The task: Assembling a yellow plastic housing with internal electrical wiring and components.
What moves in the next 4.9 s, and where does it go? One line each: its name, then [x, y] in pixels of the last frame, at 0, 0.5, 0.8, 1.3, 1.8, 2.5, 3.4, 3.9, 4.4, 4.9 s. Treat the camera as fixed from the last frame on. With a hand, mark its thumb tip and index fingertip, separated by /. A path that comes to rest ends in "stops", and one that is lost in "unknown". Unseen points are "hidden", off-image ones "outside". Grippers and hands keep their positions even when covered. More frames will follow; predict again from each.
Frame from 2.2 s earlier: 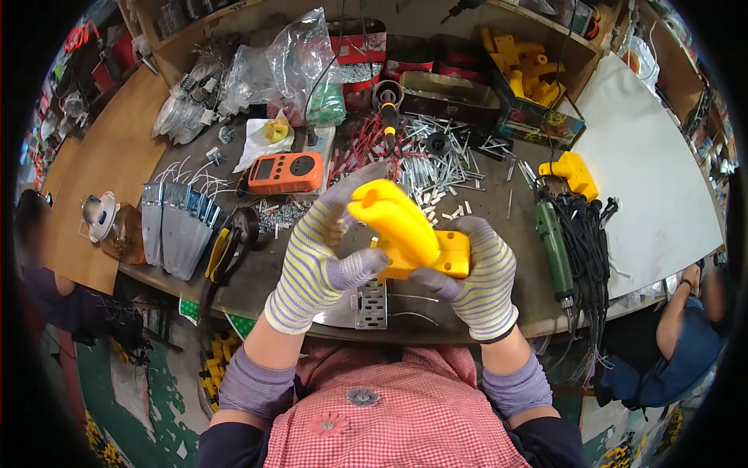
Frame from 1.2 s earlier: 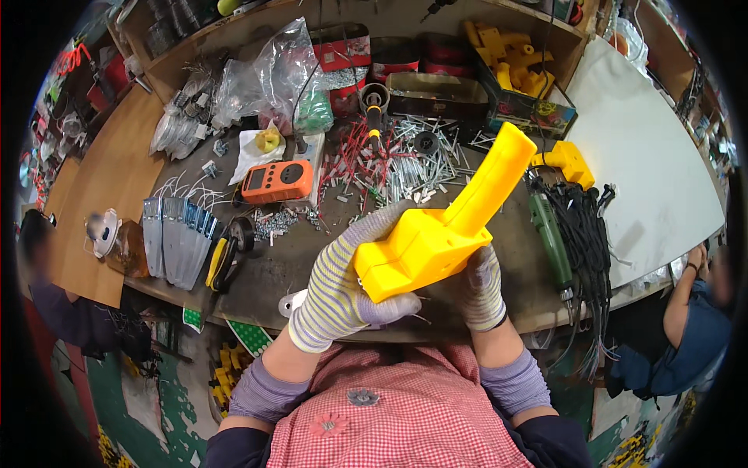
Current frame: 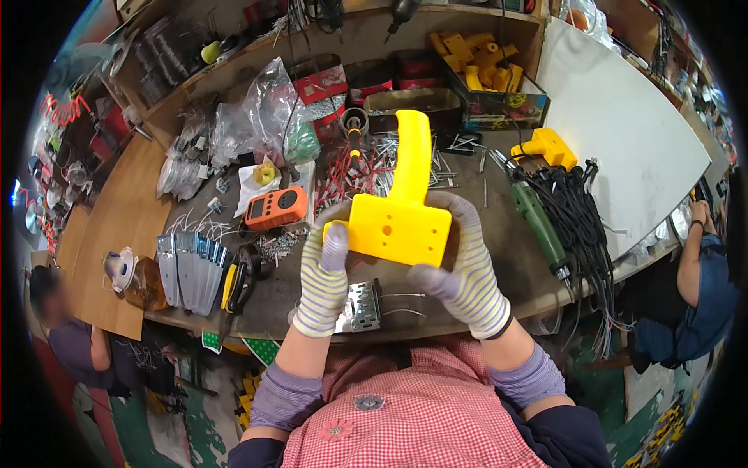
yellow plastic housing with handle: [401, 218] [434, 248] [424, 246] [386, 267] [408, 263] [399, 297] [500, 329] [511, 396] outside hidden
left hand: [343, 226]/[365, 205] [427, 299]/[401, 235] [417, 289]/[390, 228] [372, 267]/[349, 239] [374, 273]/[379, 241] [392, 270]/[401, 229] [462, 318]/[470, 278] [430, 304]/[438, 273] [446, 327]/[457, 307] [436, 360]/[446, 342]
right hand: [406, 272]/[432, 198] [483, 243]/[437, 200] [457, 250]/[427, 208] [439, 277]/[430, 219] [424, 280]/[442, 215] [408, 331]/[392, 242] [517, 334]/[526, 307] [494, 407]/[494, 408] outside [519, 428]/[523, 424]

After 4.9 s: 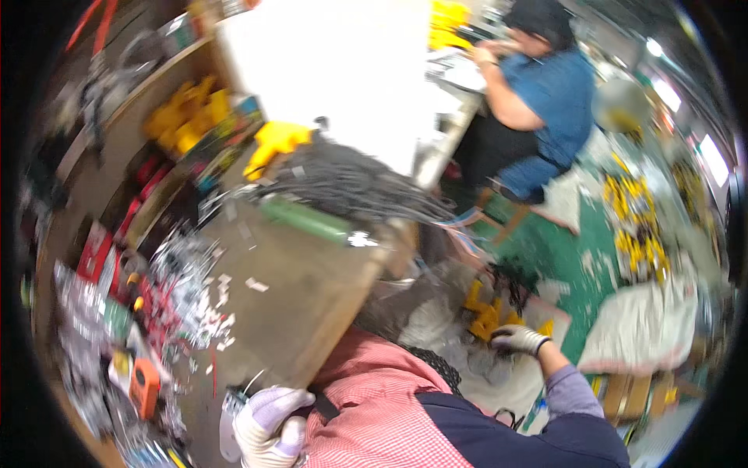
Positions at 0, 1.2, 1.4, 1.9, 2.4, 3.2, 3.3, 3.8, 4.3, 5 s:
yellow housing half with holes: [278, 143] [234, 215] [290, 221] [225, 354] [203, 334] [257, 315] [240, 362] [295, 439] [157, 408] [176, 372]
yellow housing half: [275, 136] [231, 210] [292, 222] [236, 345] [217, 325] [269, 304] [253, 348] [304, 451] [208, 229] [206, 229]
left hand: [303, 419]/[299, 398] [282, 402]/[268, 379] [282, 405]/[266, 380] [263, 395]/[206, 360] [218, 351]/[197, 310] [292, 365]/[246, 315] [205, 359]/[225, 322] [352, 462]/[268, 416] [192, 440]/[164, 388] [202, 398]/[155, 380]
right hand: [495, 341]/[496, 332] [210, 179]/[210, 159] [257, 186]/[260, 149] [201, 309]/[178, 260] [226, 368]/[193, 285] [248, 326]/[230, 263] [268, 381]/[230, 310] outside/[262, 434] [233, 239]/[203, 210] [199, 293]/[192, 289]

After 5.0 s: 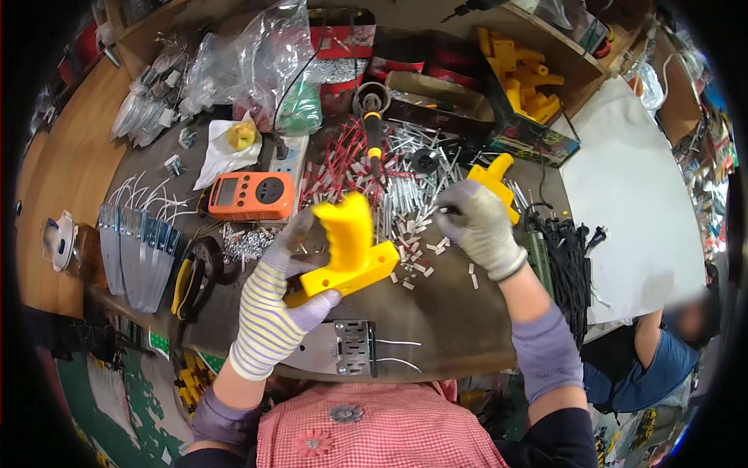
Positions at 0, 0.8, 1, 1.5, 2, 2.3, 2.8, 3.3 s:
yellow housing half with holes: [349, 257] [368, 264] [380, 247] [379, 283] [441, 258] [435, 263] stops
long silver screw: [444, 211] [391, 272] [371, 281] hidden hidden hidden hidden hidden
small metal switch component: [175, 165] [175, 165] [175, 165] [175, 165] hidden hidden hidden [228, 126]
left hand: [329, 294]/[299, 222] [359, 295]/[337, 226] [361, 290]/[344, 220] [359, 306]/[366, 206] [200, 129]/[202, 126] [211, 138]/[215, 144] [233, 163]/[239, 147] [244, 152]/[240, 131]
right hand: [435, 218]/[436, 208] [399, 274]/[409, 257] [382, 288]/[388, 271] [419, 288]/[395, 278] [472, 286]/[469, 257] [463, 291]/[466, 263] [467, 287]/[468, 264] [470, 284]/[474, 263]

